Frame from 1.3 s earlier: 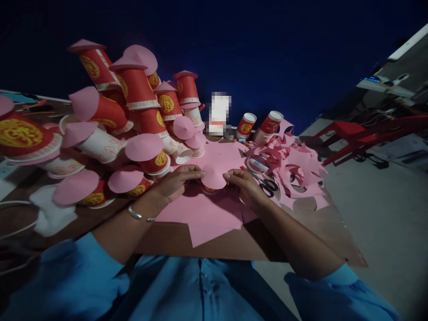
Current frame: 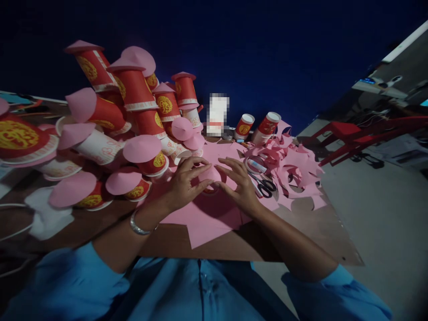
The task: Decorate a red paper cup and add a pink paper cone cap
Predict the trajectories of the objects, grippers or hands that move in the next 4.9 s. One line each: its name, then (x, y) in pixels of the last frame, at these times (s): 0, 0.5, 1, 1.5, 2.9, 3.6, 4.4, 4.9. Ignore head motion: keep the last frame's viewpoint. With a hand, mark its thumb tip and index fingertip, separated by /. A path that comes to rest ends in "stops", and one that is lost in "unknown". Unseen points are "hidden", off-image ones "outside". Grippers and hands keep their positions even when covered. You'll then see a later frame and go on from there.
right hand: (215, 182)/(212, 166) (215, 183)/(213, 164) (215, 183)/(215, 161) (214, 184)/(216, 161) (215, 184)/(217, 160) (218, 182)/(222, 158) (217, 182)/(230, 152) (215, 182)/(227, 154)

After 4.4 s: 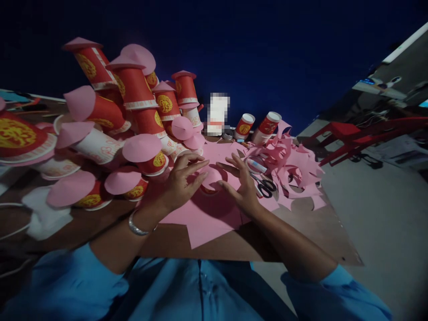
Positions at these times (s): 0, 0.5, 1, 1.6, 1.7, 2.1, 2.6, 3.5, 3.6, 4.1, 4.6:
left hand: (206, 173)/(211, 162) (208, 175)/(213, 167) (209, 178)/(213, 165) (194, 169)/(199, 157) (193, 178)/(201, 162) (197, 192)/(206, 163) (198, 171)/(199, 160) (206, 169)/(203, 160) (206, 170)/(203, 160) (207, 173)/(202, 153) (213, 180)/(208, 158)
right hand: (217, 182)/(231, 152) (215, 182)/(227, 153) (214, 185)/(226, 155) (233, 170)/(234, 152) (232, 168)/(234, 153) (222, 177)/(233, 151) (212, 183)/(224, 151) (213, 185)/(225, 153) (212, 184)/(225, 152) (218, 182)/(231, 151) (216, 183)/(231, 152)

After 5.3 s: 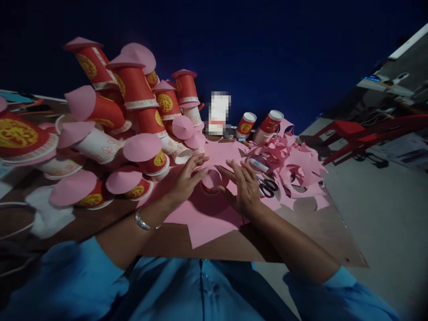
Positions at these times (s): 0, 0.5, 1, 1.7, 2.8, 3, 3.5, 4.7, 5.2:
left hand: (207, 169)/(205, 156) (207, 169)/(204, 156) (212, 174)/(208, 157) (194, 185)/(206, 161) (216, 193)/(214, 167) (216, 192)/(214, 166) (212, 193)/(209, 168) (210, 165)/(213, 159) (209, 169)/(210, 162)
right hand: (218, 184)/(228, 162) (219, 182)/(232, 159) (218, 179)/(235, 154) (230, 172)/(239, 150) (209, 188)/(226, 150) (209, 189)/(227, 151) (211, 186)/(229, 151) (213, 183)/(228, 153) (213, 186)/(222, 153)

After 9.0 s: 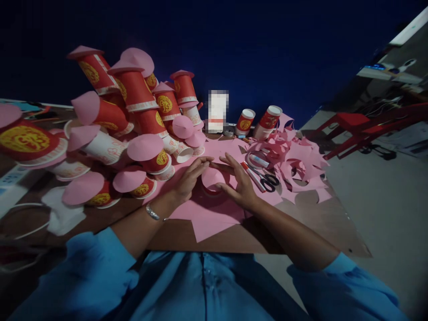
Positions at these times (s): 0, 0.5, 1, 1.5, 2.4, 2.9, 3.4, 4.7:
pink paper cone cap: (213, 178) (213, 178) (213, 177) (213, 175) (214, 176) (213, 176) (213, 177) (211, 168)
red paper cup with gold emblem: (211, 192) (211, 192) (211, 192) (211, 192) (211, 192) (209, 189) (205, 187) (200, 178)
left hand: (210, 163)/(212, 160) (210, 167)/(210, 158) (209, 177)/(212, 157) (208, 173)/(210, 157) (204, 164)/(205, 162) (203, 183)/(209, 167) (214, 194)/(216, 170) (217, 182)/(206, 162)
right hand: (215, 186)/(226, 152) (214, 187)/(225, 152) (216, 185)/(224, 152) (217, 181)/(227, 149) (228, 168)/(223, 159) (225, 179)/(221, 180) (226, 180)/(222, 180) (270, 182)/(265, 175)

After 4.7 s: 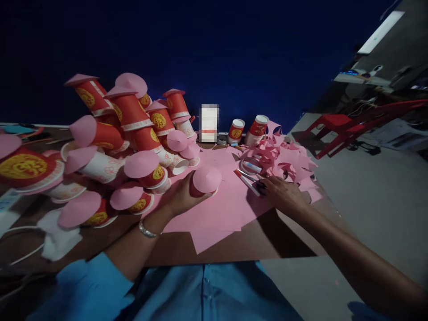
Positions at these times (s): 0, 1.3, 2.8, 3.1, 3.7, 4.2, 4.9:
black-handled scissors: (257, 184) (226, 184) stops
left hand: (214, 192)/(202, 172) (205, 193)/(194, 167) stops
right hand: (265, 187)/(260, 181) (228, 195)/(222, 189) (227, 194)/(220, 192) (227, 194)/(221, 193) (227, 191)/(222, 191) (228, 190)/(221, 187) (228, 193)/(220, 188)

